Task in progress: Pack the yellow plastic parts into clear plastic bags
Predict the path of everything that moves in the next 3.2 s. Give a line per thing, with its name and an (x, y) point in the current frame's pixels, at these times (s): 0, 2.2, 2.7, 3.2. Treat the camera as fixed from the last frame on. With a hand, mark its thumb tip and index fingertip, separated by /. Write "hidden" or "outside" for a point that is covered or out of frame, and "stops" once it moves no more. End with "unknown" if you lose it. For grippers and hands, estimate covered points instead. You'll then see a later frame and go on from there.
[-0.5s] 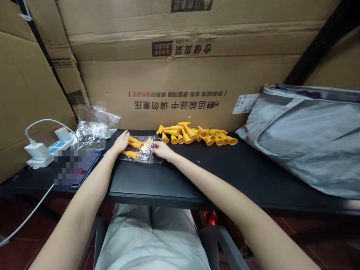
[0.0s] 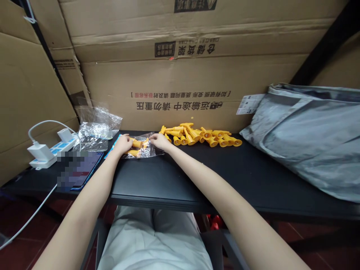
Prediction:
left hand: (130, 141)/(131, 146) (139, 135)/(135, 141) (142, 142)/(135, 140) (135, 132)/(134, 136)
right hand: (152, 140)/(148, 140) (149, 149)/(148, 148) (159, 142)/(158, 142) (154, 148)/(156, 152)

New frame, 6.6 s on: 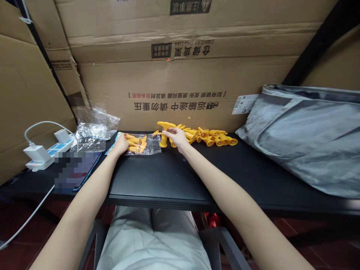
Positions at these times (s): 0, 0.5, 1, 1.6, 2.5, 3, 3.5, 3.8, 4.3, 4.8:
yellow plastic toy horn part: (168, 126) (154, 142) (155, 142) (157, 142) (150, 146) hidden hidden hidden hidden hidden
right hand: (162, 131)/(165, 131) (159, 133)/(160, 136) (166, 136)/(166, 140) (163, 137)/(164, 140) (154, 143)/(159, 149) (154, 146)/(159, 148) (153, 143)/(155, 148) (152, 145)/(155, 151) (158, 137)/(157, 144) (158, 143)/(160, 146)

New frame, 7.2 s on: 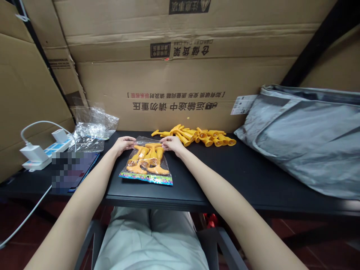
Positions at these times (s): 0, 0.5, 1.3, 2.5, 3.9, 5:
left hand: (135, 144)/(135, 140) (133, 144)/(134, 143) (132, 144)/(135, 148) (132, 145)/(135, 148) (149, 146)/(149, 148) (143, 140)/(145, 146)
right hand: (163, 144)/(161, 142) (164, 146)/(163, 145) (166, 146)/(163, 145) (162, 144)/(161, 144) (162, 143)/(161, 144) (157, 137)/(160, 140)

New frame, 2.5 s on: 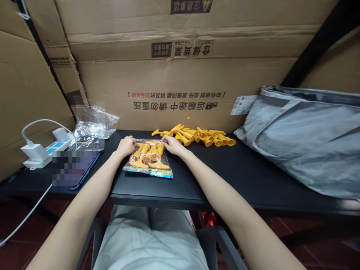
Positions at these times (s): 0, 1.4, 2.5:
left hand: (132, 144)/(135, 148) (150, 145)/(150, 147) (144, 139)/(146, 145)
right hand: (162, 143)/(162, 143) (162, 142)/(161, 144) (157, 136)/(161, 139)

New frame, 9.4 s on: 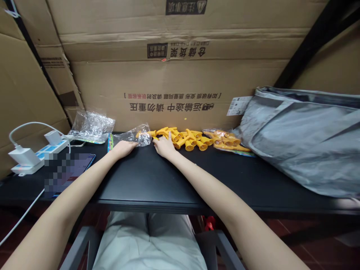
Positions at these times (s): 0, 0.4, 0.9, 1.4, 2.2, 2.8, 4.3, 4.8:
clear plastic bag with colorful header: (130, 138) (131, 138) (129, 139) (128, 139) (127, 139) (124, 139) stops
left hand: (134, 147)/(138, 145) (133, 145)/(138, 143) (140, 143)/(138, 142) (141, 143)/(140, 138) (139, 144)/(136, 139) (138, 146)/(133, 139) (132, 143)/(132, 145) (140, 148)/(136, 146)
right hand: (155, 145)/(154, 143) (156, 146)/(155, 143) (155, 146)/(153, 143) (152, 144)/(150, 147) (151, 145)/(151, 148) (155, 142)/(157, 139) (155, 144)/(154, 142) (159, 153)/(158, 150)

